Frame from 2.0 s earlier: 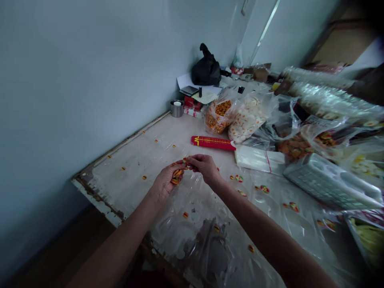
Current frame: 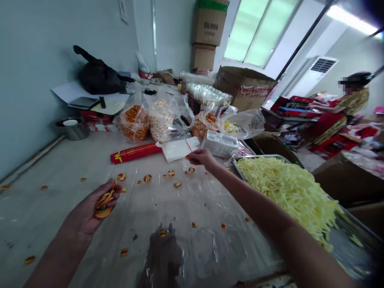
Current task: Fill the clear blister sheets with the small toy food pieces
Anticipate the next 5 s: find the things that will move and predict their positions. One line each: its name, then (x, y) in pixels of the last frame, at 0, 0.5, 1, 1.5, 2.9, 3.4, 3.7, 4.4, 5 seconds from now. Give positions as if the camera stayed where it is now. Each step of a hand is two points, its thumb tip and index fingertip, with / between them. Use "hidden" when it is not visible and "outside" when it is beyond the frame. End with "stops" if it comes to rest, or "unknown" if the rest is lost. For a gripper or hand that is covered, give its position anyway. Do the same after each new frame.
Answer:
handful of small toy food pieces: (105, 203) (130, 197) (70, 224) hidden (48, 242) (73, 226) (67, 237) (143, 191) (135, 182)
stack of flat red fry cartons: (136, 153) (136, 153) (136, 153) (136, 153) (132, 145) (159, 152) (163, 150) stops
round toy pizza piece: (188, 158) (192, 157) (154, 159) (155, 159) (151, 163) stops
left hand: (113, 185)/(115, 185) (138, 181)/(140, 179) (81, 201)/(84, 197) unknown
right hand: (184, 155)/(188, 156) (192, 158)/(193, 156) (159, 159)/(155, 161) (157, 158)/(153, 158) (148, 152)/(134, 136) (171, 153)/(160, 145) (182, 162)/(178, 163) (154, 178)/(154, 177) unknown

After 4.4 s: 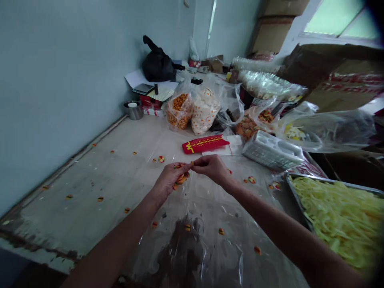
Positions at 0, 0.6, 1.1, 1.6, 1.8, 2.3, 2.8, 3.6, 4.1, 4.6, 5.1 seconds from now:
handful of small toy food pieces: (181, 178) (175, 167) (168, 153) (166, 142) (173, 139) (182, 150) (179, 148) (159, 158) (147, 180) (161, 154) (166, 144)
stack of flat red fry cartons: (205, 144) (205, 144) (205, 144) (201, 143) (205, 134) (213, 135) (204, 145) (210, 146) stops
round toy pizza piece: hidden hidden hidden hidden hidden hidden hidden (170, 148) (153, 165) (169, 145) (175, 146)
left hand: (196, 166)/(191, 168) (188, 157)/(187, 158) (182, 145)/(181, 147) (176, 138)/(174, 139) (179, 139)/(176, 139) (188, 149)/(186, 150) (186, 150)/(185, 147) (168, 144)/(167, 142) (159, 164)/(158, 162) (172, 146)/(169, 147) (173, 143)/(170, 140)

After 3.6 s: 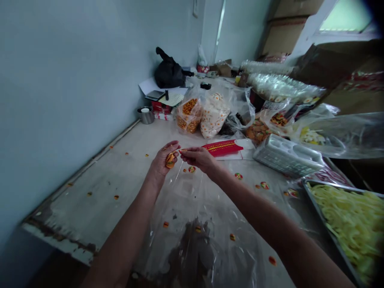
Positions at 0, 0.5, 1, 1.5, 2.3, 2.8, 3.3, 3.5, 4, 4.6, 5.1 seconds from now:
handful of small toy food pieces: (170, 160) (159, 180) (172, 157) (176, 147) (169, 156) (165, 173) (128, 183) (113, 187) (87, 205) (121, 182) (109, 176)
round toy pizza piece: (181, 150) (169, 165) (180, 148) (185, 149) hidden hidden hidden (183, 151) stops
round toy pizza piece: hidden hidden hidden hidden hidden (172, 159) (184, 151) (190, 148) (156, 155) hidden hidden
round toy pizza piece: hidden hidden hidden hidden hidden hidden hidden hidden hidden (128, 166) (133, 153)
left hand: (179, 147)/(178, 145) (171, 165)/(169, 164) (182, 149)/(179, 150) (183, 146)/(179, 143) (166, 142)/(168, 146) (170, 161)/(169, 158) (131, 171)/(127, 166) (118, 173)/(116, 171) (88, 194)/(86, 187) (125, 169)/(125, 166) (108, 165)/(109, 160)
right hand: (180, 152)/(181, 153) (168, 169)/(168, 165) (180, 151)/(181, 148) (187, 146)/(186, 145) (171, 152)/(168, 146) (172, 159)/(170, 156) (183, 150)/(185, 149) (194, 149)/(194, 147) (158, 154)/(157, 153) (146, 158)/(144, 158) (134, 153)/(133, 154)

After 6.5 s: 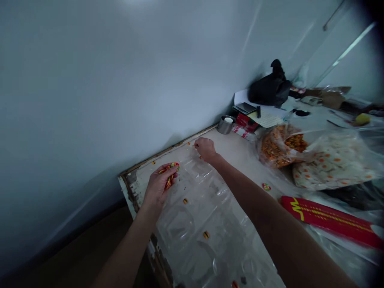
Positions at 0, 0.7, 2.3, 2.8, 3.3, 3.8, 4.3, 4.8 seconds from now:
handful of small toy food pieces: (170, 174) (138, 200) (243, 176) (260, 151) (222, 170) (220, 181) (213, 179) (207, 185)
stack of flat red fry cartons: (330, 221) (330, 221) (330, 221) (330, 221) (330, 221) (330, 221) (330, 221) (321, 216)
round toy pizza piece: hidden (168, 167) (160, 164) stops
left hand: (181, 168)/(176, 165) (138, 184)/(144, 181) (256, 187)/(257, 182) (263, 162)/(267, 160) (231, 159)/(234, 161) (230, 172)/(231, 170) (215, 168)/(220, 168) (210, 175)/(213, 172)
right hand: (198, 146)/(195, 147) (167, 165)/(167, 163) unknown

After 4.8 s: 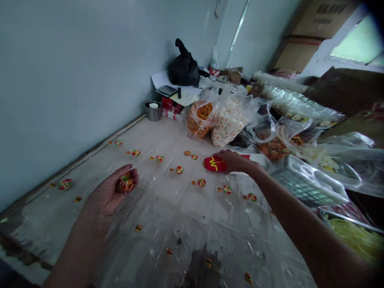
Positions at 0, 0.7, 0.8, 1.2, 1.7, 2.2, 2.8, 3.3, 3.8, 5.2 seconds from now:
handful of small toy food pieces: (125, 184) (116, 190) (118, 189) (123, 216) (52, 270) (10, 275) (70, 248) (109, 239) (119, 234) (193, 282)
stack of flat red fry cartons: (227, 163) (205, 158) (203, 159) (207, 159) stops
round toy pizza piece: hidden hidden hidden hidden (76, 235) (88, 202) (89, 199) stops
round toy pizza piece: hidden hidden hidden hidden hidden hidden (114, 214) hidden hidden (123, 210)
left hand: (127, 172)/(128, 167) (119, 177)/(123, 172) (117, 175)/(125, 171) (127, 206)/(132, 194) (76, 244)/(79, 236) (11, 258)/(32, 242) (69, 246)/(76, 221) (115, 239)/(119, 203) (127, 223)/(128, 209) (212, 258)/(206, 248)
right hand: (224, 171)/(213, 156) (197, 162)/(194, 150) (196, 161)/(194, 148) (135, 195)/(130, 191) (79, 235)/(77, 234) (81, 200)/(87, 201) (123, 220)/(115, 225) (119, 227)/(111, 226) (152, 228)/(150, 226) (221, 265)/(218, 256)

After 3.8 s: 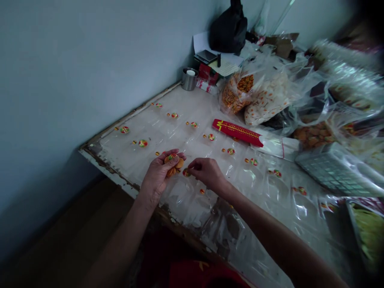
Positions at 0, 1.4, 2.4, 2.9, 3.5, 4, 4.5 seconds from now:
handful of small toy food pieces: (173, 165) (227, 204) (277, 232) (290, 232) (304, 247) hidden hidden
round toy pizza piece: hidden (240, 195) hidden hidden (252, 209) stops
round toy pizza piece: hidden hidden (305, 240) (293, 237) (318, 255) (338, 266) (366, 281)
round toy pizza piece: hidden hidden hidden hidden hidden (317, 265) (356, 283)
left hand: (181, 158)/(177, 152) (245, 193)/(237, 189) (281, 235)/(283, 210) (295, 241)/(299, 216) (314, 245)/(316, 237) (323, 237)/(326, 247) (333, 251)/(313, 236)
right hand: (191, 171)/(189, 170) (248, 200)/(246, 197) (306, 244)/(302, 240) (294, 243)/(286, 230) (322, 269)/(311, 258) (328, 270)/(324, 265) outside/(348, 280)

